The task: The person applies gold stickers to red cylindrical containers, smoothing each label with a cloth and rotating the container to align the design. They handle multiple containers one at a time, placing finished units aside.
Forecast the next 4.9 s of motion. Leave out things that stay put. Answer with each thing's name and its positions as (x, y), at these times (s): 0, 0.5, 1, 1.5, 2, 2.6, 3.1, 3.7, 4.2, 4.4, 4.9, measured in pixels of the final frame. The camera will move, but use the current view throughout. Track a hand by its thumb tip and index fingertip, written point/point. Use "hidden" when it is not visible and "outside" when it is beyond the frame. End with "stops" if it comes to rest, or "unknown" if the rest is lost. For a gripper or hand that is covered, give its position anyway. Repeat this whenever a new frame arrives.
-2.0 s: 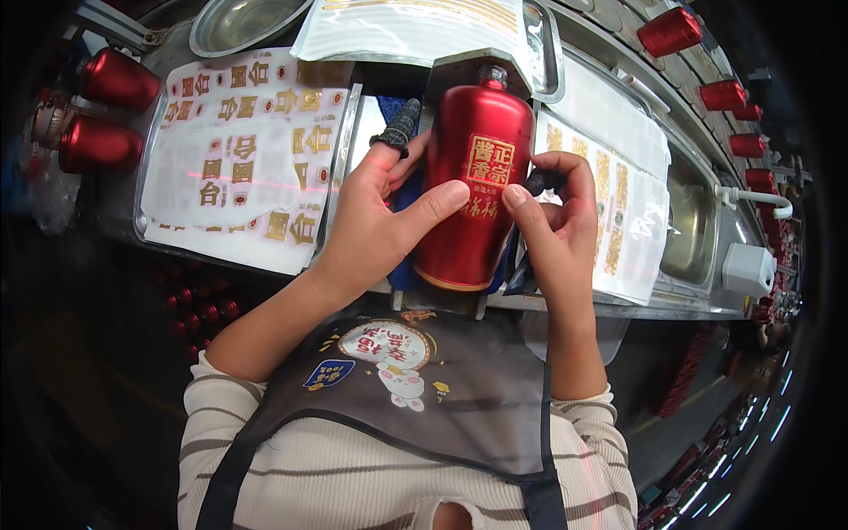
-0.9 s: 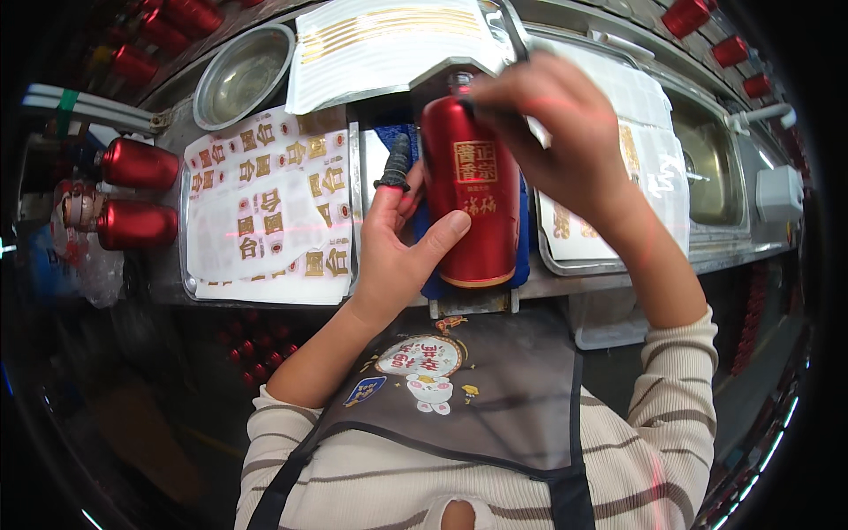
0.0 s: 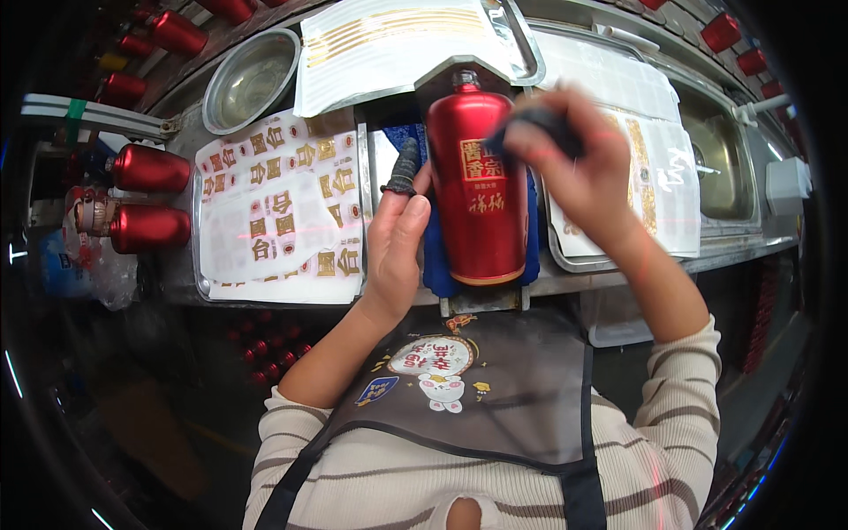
dark blue squeegee card: (510, 139) (502, 270) (564, 252) (566, 265) (581, 258) (581, 253) (576, 259) (549, 268) (525, 259) (524, 256) (525, 252)
gold two-character sticker: (260, 233) (260, 233) (260, 233) (260, 233) (260, 233) (255, 225) (220, 206) (470, 223) (480, 179) (481, 176) (482, 163)
left hand: (421, 199)/(433, 156) (501, 281)/(435, 172) (518, 280)/(524, 184) (460, 277)/(404, 187) (258, 215)/(244, 202) (253, 200)/(242, 192) (224, 196)/(216, 193) (455, 162)/(465, 106) (473, 118)/(464, 100) (468, 114)/(467, 78) (487, 206)/(458, 182)
right hand: (510, 141)/(517, 119) (517, 246)/(515, 237) (542, 193)/(537, 164) (553, 210)/(558, 155) (572, 195)/(569, 153) (571, 191)/(568, 153) (566, 197)/(565, 157) (528, 207)/(534, 147) (494, 200)/(527, 134) (495, 198)/(528, 133) (501, 195)/(498, 118)

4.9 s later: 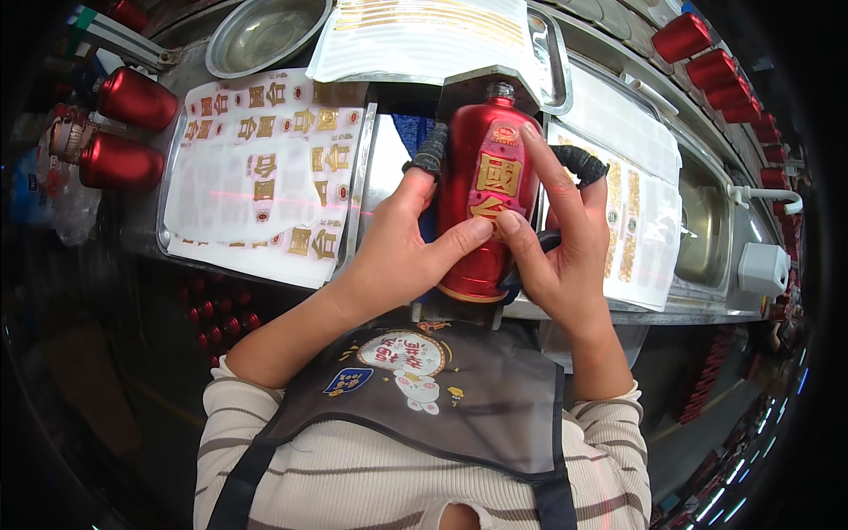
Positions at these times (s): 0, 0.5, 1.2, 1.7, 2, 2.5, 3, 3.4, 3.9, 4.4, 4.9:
dark blue squeegee card: (517, 276) (518, 271) (525, 261) (526, 245) (526, 242) (526, 225) (527, 226) (529, 222) (535, 219) (523, 222) (526, 221)
left hand: (489, 221)/(460, 188) (489, 226)/(455, 196) (483, 230)/(458, 165) (495, 223)/(465, 180) (496, 221)/(465, 182) (500, 171)/(475, 139) (504, 169)/(480, 131) (501, 119)/(482, 107) (522, 117)/(492, 106) (503, 122)/(478, 107) (502, 128)/(481, 107)
right hand: (504, 214)/(525, 139) (496, 212)/(507, 137) (498, 208)/(518, 124) (517, 167)/(538, 133) (515, 162)/(538, 129) (511, 146)/(528, 123) (510, 142)/(526, 125) (515, 135)/(522, 122) (530, 137)/(525, 120) (513, 135)/(520, 122) (513, 135)/(522, 121)

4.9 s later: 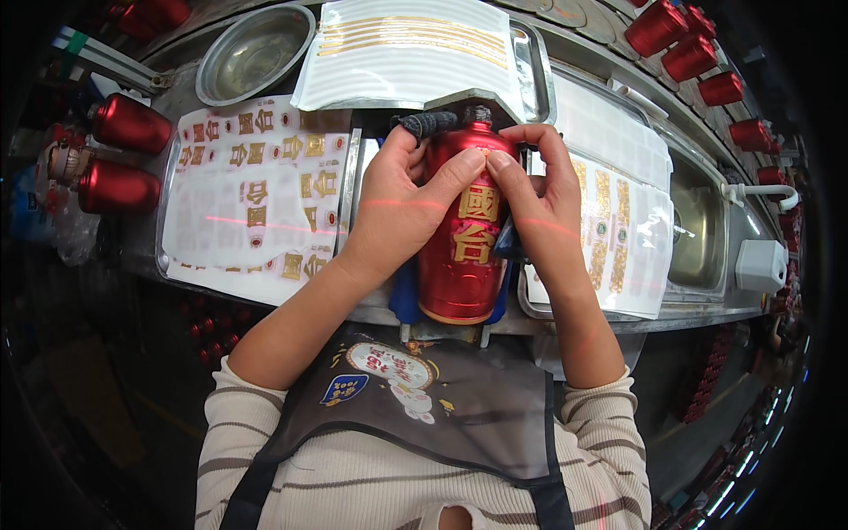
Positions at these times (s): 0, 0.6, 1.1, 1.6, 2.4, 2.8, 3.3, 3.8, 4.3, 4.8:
dark blue squeegee card: (509, 240) (509, 239) (506, 244) (505, 242) (515, 243) (522, 240) (517, 249) (512, 258) (507, 267) (507, 266)
left hand: (479, 152)/(460, 128) (481, 154)/(460, 129) (489, 197)/(452, 137) (486, 191)/(453, 142) (482, 145)/(467, 129) (492, 145)/(471, 131) (482, 253)/(442, 181) (471, 240)/(436, 172) (473, 190)/(442, 146) (498, 174)/(465, 139)
right hand: (493, 156)/(503, 140) (491, 154)/(502, 140) (485, 162)/(499, 142) (494, 158)/(504, 139) (499, 156)/(503, 141) (503, 155)/(506, 134) (491, 245)/(524, 169) (501, 231)/(527, 170) (500, 187)/(522, 151) (501, 188)/(523, 152)

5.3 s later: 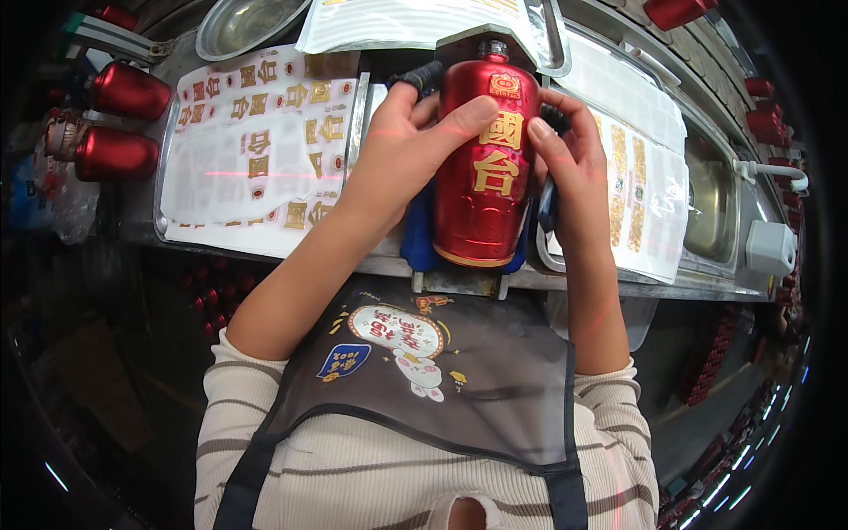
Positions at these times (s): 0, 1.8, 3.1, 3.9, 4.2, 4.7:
dark blue squeegee card: (547, 208) (582, 178) (508, 268) (570, 252) (512, 245) (510, 245)
left hand: (493, 105)/(457, 92) (495, 191)/(453, 137) (479, 169)/(445, 112) (484, 233)/(471, 198) (461, 201)/(460, 164) (461, 158)/(452, 136)
right hand: (526, 126)/(537, 99) (591, 157)/(596, 132) (511, 251)/(527, 231) (561, 184)/(563, 186) (507, 174)/(535, 156) (504, 178)/(534, 156)

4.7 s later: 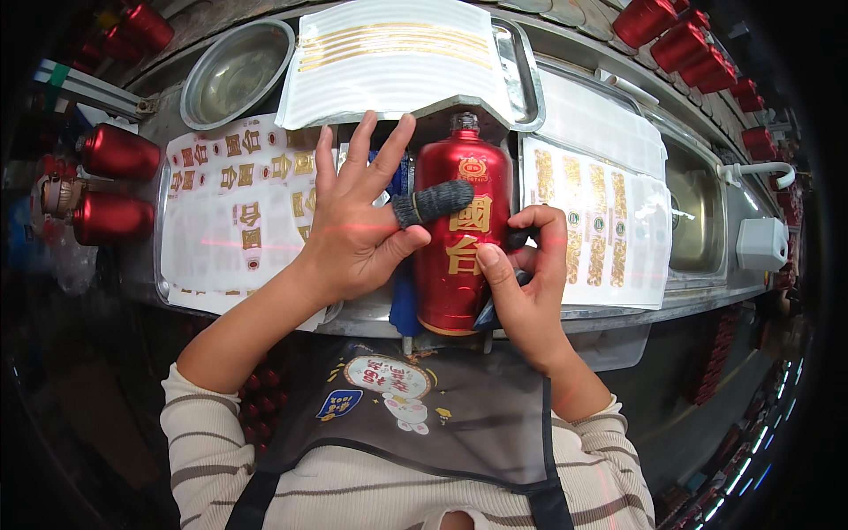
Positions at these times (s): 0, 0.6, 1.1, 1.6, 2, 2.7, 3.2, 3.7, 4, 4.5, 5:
dark blue squeegee card: (490, 309) (494, 299) (532, 277) (462, 257) (544, 250) (485, 269) (517, 245) (517, 178) (588, 229) (646, 282) (645, 272)
left hand: (439, 234)/(431, 206) (455, 172)/(427, 172) (456, 236)/(448, 211) (401, 260)/(402, 212) (470, 248)/(442, 188) (424, 220)/(408, 185) (448, 290)/(451, 246) (415, 161)/(420, 145) (357, 166)/(371, 144) (414, 214)/(394, 155) (354, 212)/(347, 173)
right hand: (481, 248)/(511, 220) (485, 236)/(513, 211) (538, 231)/(534, 214) (471, 288)/(454, 281) (539, 236)/(557, 226) (492, 253)/(510, 238) (520, 233)/(537, 219) (504, 186)/(525, 167) (433, 320)/(431, 307) (652, 253)/(647, 250) (634, 241)/(660, 232)

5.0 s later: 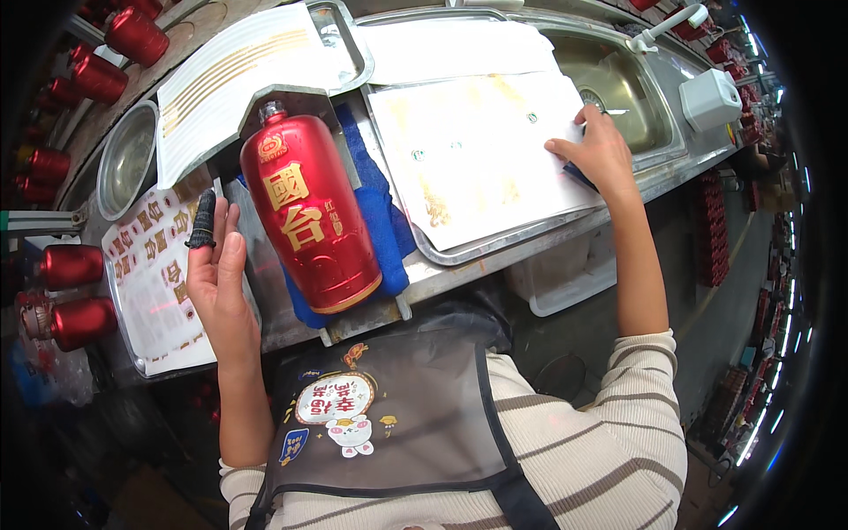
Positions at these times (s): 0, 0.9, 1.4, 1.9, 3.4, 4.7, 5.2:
dark blue squeegee card: (583, 172) (632, 168) (522, 297) (451, 291) (447, 279) (443, 275) (445, 284)
gold band sticker with green emblem: (533, 118) (542, 117) (411, 295) (356, 245) (365, 244) stops
left hand: (225, 235)/(219, 205) (292, 191)/(303, 148) (331, 337)/(324, 313) (275, 278)/(265, 272) (286, 265)/(281, 260) (294, 263)/(285, 258) (302, 262)/(262, 206)
right hand: (554, 145)/(581, 124) (560, 108)/(576, 99) (475, 301)/(496, 285) (390, 239)/(399, 236) (386, 230)/(395, 227) (381, 229)/(393, 227) (385, 228)/(390, 195)

